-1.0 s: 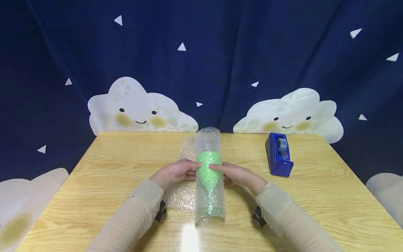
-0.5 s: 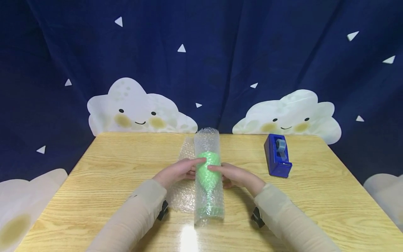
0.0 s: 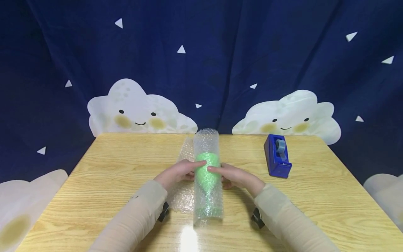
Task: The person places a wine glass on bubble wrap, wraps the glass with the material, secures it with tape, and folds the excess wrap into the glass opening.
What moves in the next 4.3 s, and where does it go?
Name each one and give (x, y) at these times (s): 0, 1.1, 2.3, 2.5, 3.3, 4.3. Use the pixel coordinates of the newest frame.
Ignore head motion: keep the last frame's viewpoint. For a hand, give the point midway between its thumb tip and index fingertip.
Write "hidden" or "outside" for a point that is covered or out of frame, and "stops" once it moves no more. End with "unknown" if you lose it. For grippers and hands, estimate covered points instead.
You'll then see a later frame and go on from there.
left hand: (206, 166) (203, 165) (200, 162) stops

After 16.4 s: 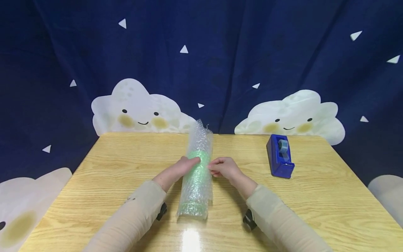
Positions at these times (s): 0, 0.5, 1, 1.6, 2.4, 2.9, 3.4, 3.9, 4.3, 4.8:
green wine glass in bubble wrap: (197, 172) (197, 172) (197, 172) (199, 173) (206, 175) stops
left hand: (194, 159) (197, 161) (195, 161) (199, 162) (207, 165) (207, 165) (206, 165) (204, 164) (201, 163) (201, 163)
right hand: (210, 167) (212, 166) (210, 166) (210, 167) (262, 154) (289, 162) (291, 158) (291, 155) (292, 155) (297, 157)

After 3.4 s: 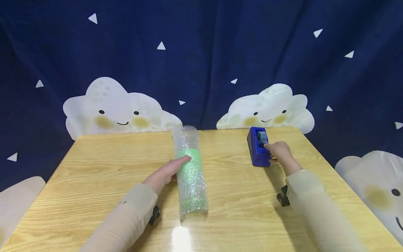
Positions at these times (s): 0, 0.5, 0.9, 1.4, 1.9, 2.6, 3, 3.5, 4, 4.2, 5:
blue tape dispenser: (259, 146) (259, 146) (258, 146) (257, 146) (248, 146) (249, 146) (257, 144) stops
right hand: (269, 148) (268, 145) (269, 145) (274, 147) (270, 147) (269, 148) (270, 150) (268, 153) (261, 155) stops

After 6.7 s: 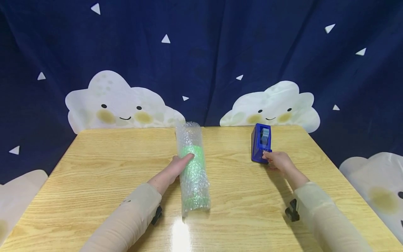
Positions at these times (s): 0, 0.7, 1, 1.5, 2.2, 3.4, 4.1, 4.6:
strip of clear tape: hidden hidden hidden hidden hidden (256, 162) (208, 151) (196, 153)
left hand: (186, 156) (186, 156) (186, 156) (186, 156) (186, 156) (186, 155) (190, 157) (195, 158)
right hand: (264, 154) (264, 155) (264, 155) (265, 157) (266, 156) (258, 167) (210, 152) (198, 154)

